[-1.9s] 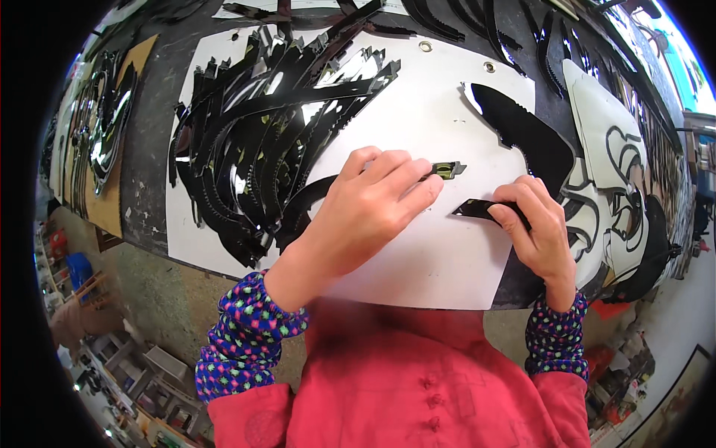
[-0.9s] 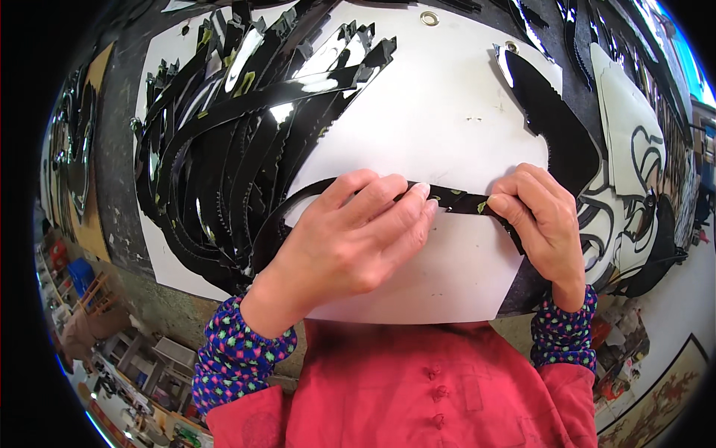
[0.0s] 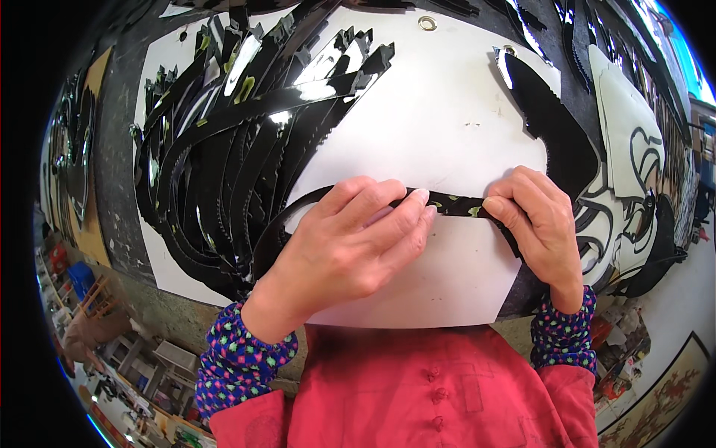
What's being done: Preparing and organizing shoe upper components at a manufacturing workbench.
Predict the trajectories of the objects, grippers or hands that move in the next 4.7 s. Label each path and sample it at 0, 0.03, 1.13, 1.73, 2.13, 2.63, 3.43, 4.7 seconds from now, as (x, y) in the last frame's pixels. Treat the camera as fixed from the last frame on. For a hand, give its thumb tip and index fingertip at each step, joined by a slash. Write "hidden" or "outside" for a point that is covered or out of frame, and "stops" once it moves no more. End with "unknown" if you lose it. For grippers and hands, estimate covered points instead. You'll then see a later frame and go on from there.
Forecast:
wide curved black shoe panel: (567, 143) (567, 143) (563, 139) (562, 141) (565, 142) (563, 141) (556, 138) (546, 131)
left hand: (396, 230)/(424, 214) (396, 230)/(424, 214) (392, 223)/(421, 209) (400, 218)/(433, 201) (404, 223)/(425, 204) (402, 236)/(433, 205) (407, 236)/(446, 196) (341, 219)/(373, 190)
right hand: (487, 201)/(497, 201) (487, 200)/(498, 200) (484, 195)/(496, 197) (483, 193)/(496, 192) (485, 197)/(496, 197) (483, 206)/(494, 205) (482, 204)/(492, 200) (441, 100)/(441, 41)

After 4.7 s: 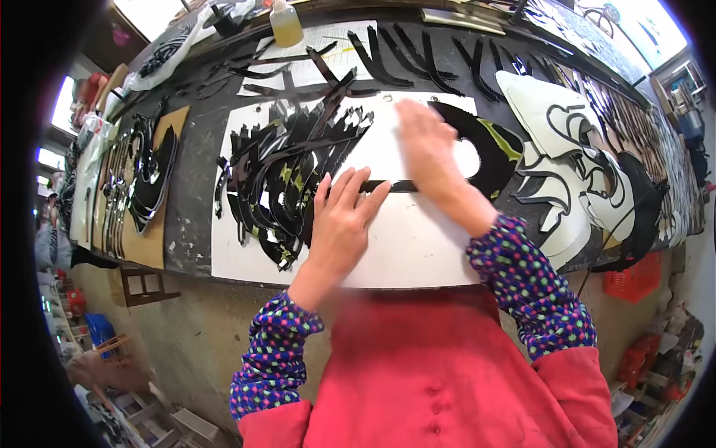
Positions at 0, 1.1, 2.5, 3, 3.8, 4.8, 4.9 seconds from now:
narrow glossy black curved strip: (364, 186) (106, 180) (139, 161) hidden hidden hidden hidden
wide curved black shoe panel: (494, 148) (69, 118) (158, 182) (157, 174) stops
wide curved black shoe panel: hidden hidden hidden (539, 91) (561, 99) (488, 254) (498, 235)
left hand: (366, 202)/(383, 183) (80, 100)/(87, 87) (156, 222)/(152, 198) (144, 197)/(145, 176) (470, 163)/(466, 141) (472, 286)/(479, 246) (416, 244)/(421, 220)
right hand: (415, 136)/(406, 104) (517, 171)/(512, 166) (492, 232)/(491, 229) (500, 200)/(500, 194) (562, 137)/(561, 120) (461, 222)/(462, 200) (437, 235)/(444, 210)

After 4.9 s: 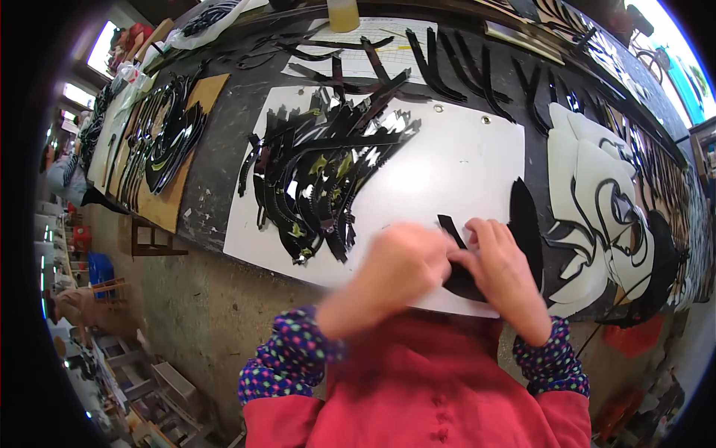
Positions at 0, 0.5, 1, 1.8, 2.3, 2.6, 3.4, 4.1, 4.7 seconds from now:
narrow glossy black curved strip: (330, 142) (341, 136) (364, 202) (370, 204) stops
wide curved black shoe panel: (520, 269) (521, 215) (505, 176) (484, 180) (485, 184) (489, 184) stops
left hand: (436, 258)/(446, 235) (383, 144)/(383, 127) (398, 247)/(419, 229) (408, 246)/(420, 232) (403, 247)/(422, 232) (404, 247)/(424, 232) (402, 250)/(422, 234) (397, 248)/(419, 233) (402, 250)/(433, 234)
right hand: (458, 253)/(471, 229) (530, 203)/(542, 187) (474, 249)/(473, 238) (457, 252)/(461, 251) (452, 250)/(459, 253) (453, 248)/(458, 249) stops

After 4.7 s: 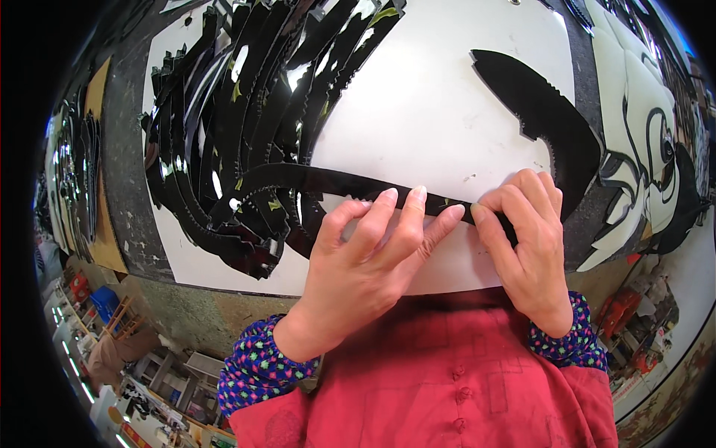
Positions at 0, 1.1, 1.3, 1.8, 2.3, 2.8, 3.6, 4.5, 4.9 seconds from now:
narrow glossy black curved strip: (336, 183) (340, 178) (337, 179) (344, 181) (337, 183) (328, 179) (323, 179) (329, 204) (346, 289)
wide curved black shoe panel: (566, 132) (575, 137) (576, 138) (577, 150) (570, 148) (570, 143) (565, 155) (569, 168) hidden
left hand: (402, 238)/(446, 205) (398, 236)/(440, 203) (400, 233)/(440, 200) (399, 246)/(435, 206) (383, 251)/(419, 211) (393, 252)/(421, 211) (375, 254)/(405, 216) (487, 294)/(520, 273) unknown
right hand: (482, 216)/(488, 218) (481, 209)/(489, 213) (480, 211)/(490, 215) (487, 223)/(490, 198) (467, 254)/(473, 213) (431, 264)/(448, 206) (435, 144)/(417, 79) (554, 156)/(585, 120) unknown

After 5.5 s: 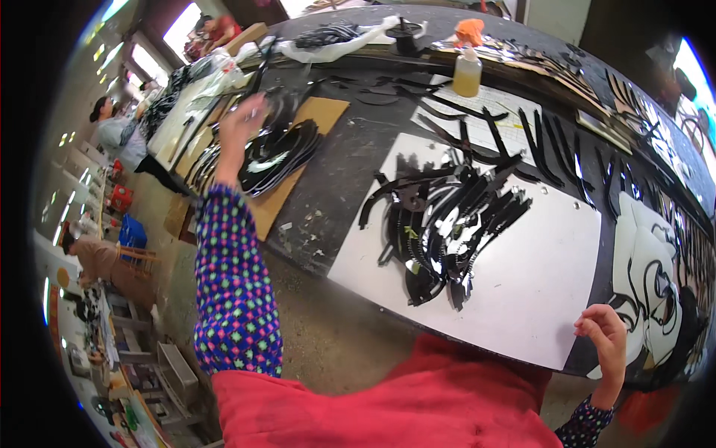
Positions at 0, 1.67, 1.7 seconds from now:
white-backed shoe panel with black trim: (643, 252) (661, 240) (665, 237)
left hand: (254, 110)/(262, 99) (640, 243)/(645, 216) (640, 242)/(648, 210)
right hand: (584, 318)/(584, 311) (648, 271)/(652, 266) (650, 268)/(653, 263)

